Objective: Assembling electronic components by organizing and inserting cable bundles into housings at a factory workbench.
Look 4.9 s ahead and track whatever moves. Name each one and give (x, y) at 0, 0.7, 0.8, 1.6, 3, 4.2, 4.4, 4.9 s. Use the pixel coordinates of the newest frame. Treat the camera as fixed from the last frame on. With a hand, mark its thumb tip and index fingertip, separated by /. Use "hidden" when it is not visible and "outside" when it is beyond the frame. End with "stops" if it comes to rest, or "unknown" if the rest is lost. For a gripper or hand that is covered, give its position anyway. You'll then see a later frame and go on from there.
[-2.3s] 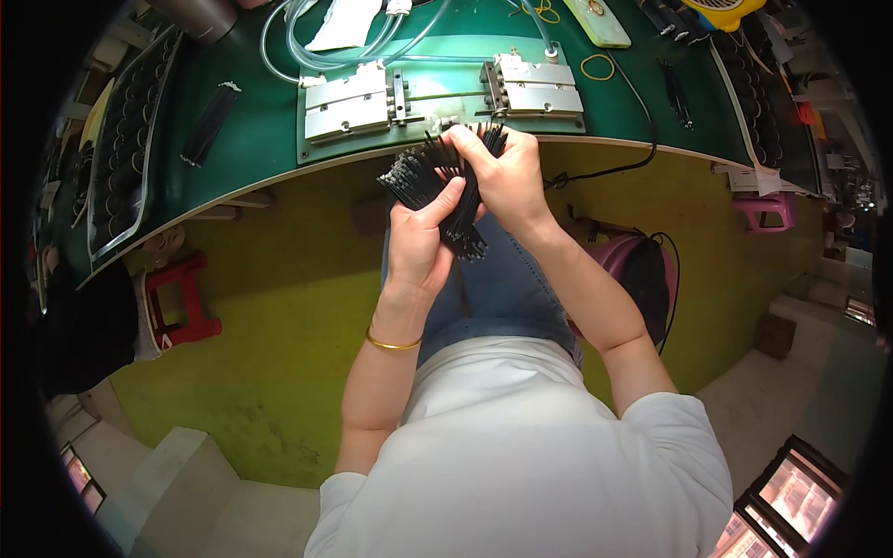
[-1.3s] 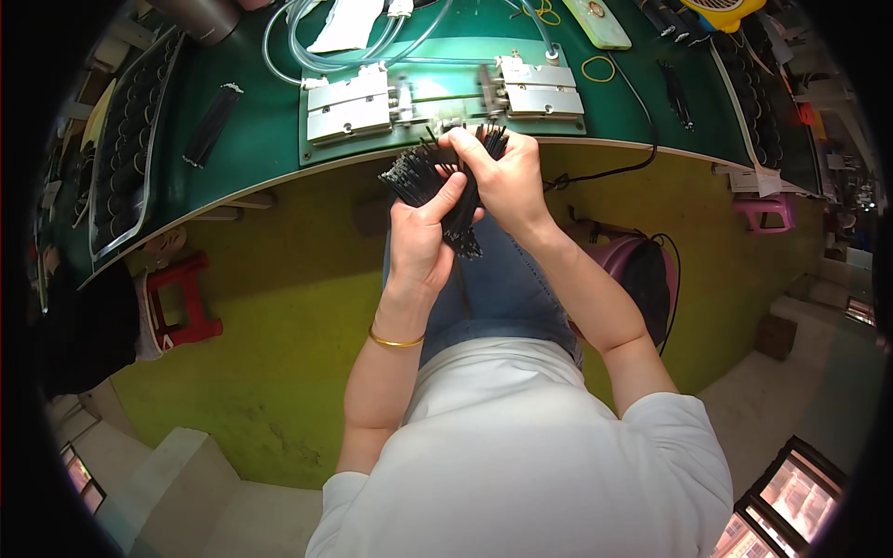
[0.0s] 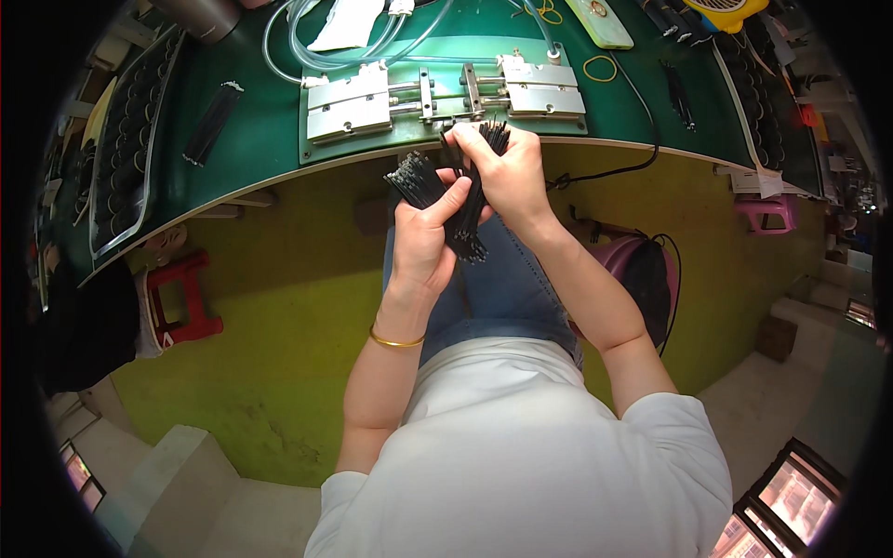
bundle of black wires: (419, 183) (420, 180) (420, 180) (418, 177) (438, 214) (425, 183) stops
bundle of black wires: (490, 142) (491, 143) (491, 142) (493, 139) (504, 178) (495, 144) stops
left hand: (463, 182)/(463, 177) (460, 178)/(457, 175) (460, 178)/(457, 176) (464, 174)/(460, 172) (473, 217)/(478, 204) (463, 182)/(464, 170) stops
right hand: (459, 130)/(452, 145) (452, 136)/(451, 155) (452, 135)/(450, 154) (458, 129)/(451, 144) (469, 168)/(467, 183) (460, 135)/(449, 145) (460, 135)/(449, 147) (460, 136)/(454, 156)

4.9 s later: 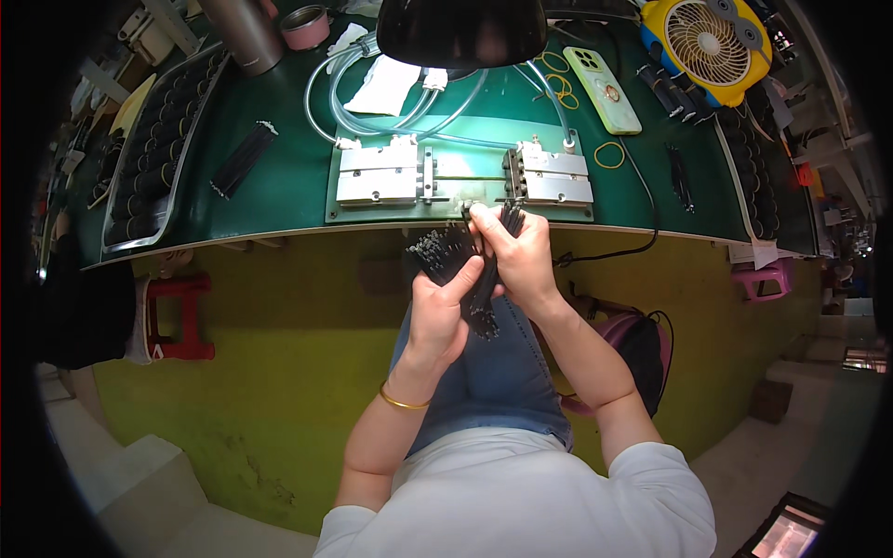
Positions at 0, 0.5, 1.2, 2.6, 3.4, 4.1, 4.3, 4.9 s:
bundle of black wires: (442, 255) (437, 257) (441, 262) (400, 449) (395, 455) (327, 270) hidden hidden
bundle of black wires: (508, 222) (508, 225) (506, 233) (515, 428) (517, 454) (689, 176) (687, 175) (678, 172)
left hand: (479, 261)/(481, 248) (477, 262)/(477, 246) (484, 265)/(487, 252) (458, 436)/(455, 435) (459, 448)/(448, 444) (345, 264)/(350, 278) (253, 127)/(230, 140) (258, 199)/(250, 181)
right hand: (477, 216)/(470, 235) (479, 214)/(466, 224) (480, 226)/(475, 248) (477, 436)/(480, 436) (473, 460)/(476, 465) (671, 143)/(689, 149) (652, 152)/(656, 144) (263, 192)/(225, 173)

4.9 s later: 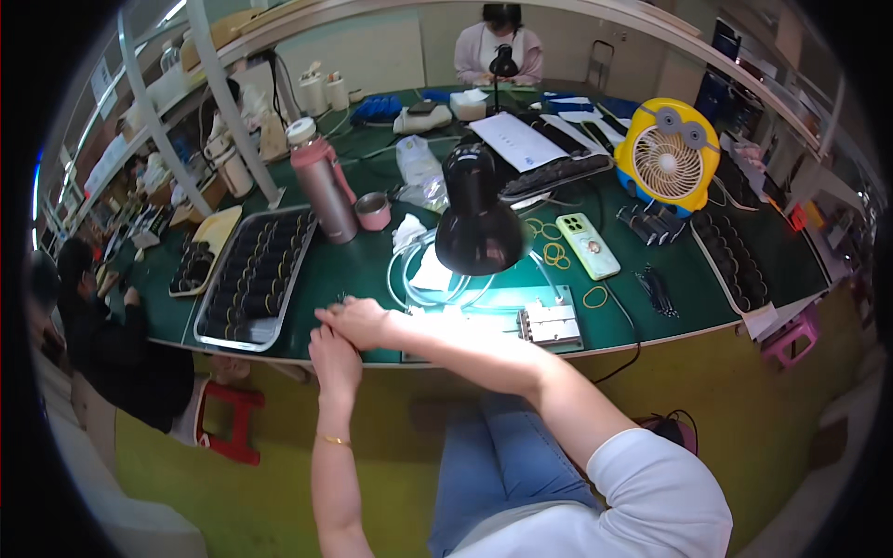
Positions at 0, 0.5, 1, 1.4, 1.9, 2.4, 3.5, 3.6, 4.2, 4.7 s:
bundle of black wires: (335, 315) (371, 379) (405, 408) (442, 438) (510, 488) (498, 450) (484, 386) stops
left hand: (345, 337)/(338, 323) (367, 360)/(380, 361) (366, 312)/(360, 294) (464, 462)/(463, 452) (523, 493)/(522, 486) (516, 452)/(518, 445) (508, 387)/(504, 370) stops
right hand: (350, 333)/(322, 313) (385, 371)/(335, 352) (324, 335)/(305, 300) (431, 470)/(425, 462) (488, 457)/(484, 459) (496, 434)/(503, 436) (504, 352)/(495, 362) stops

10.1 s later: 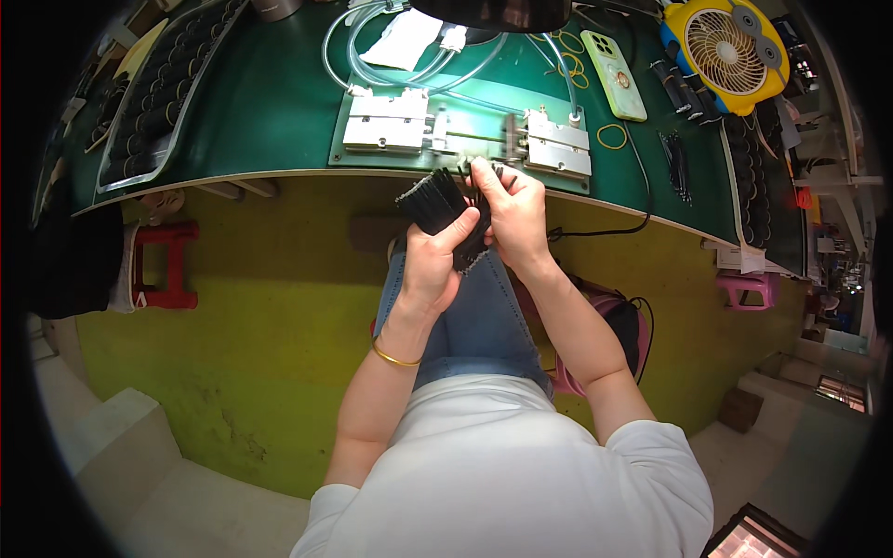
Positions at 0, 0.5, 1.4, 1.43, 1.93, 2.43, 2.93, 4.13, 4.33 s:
bundle of black wires: (440, 211) (434, 210) (432, 214) (433, 214) (428, 212) (458, 213) (429, 203) (438, 210) (432, 218)

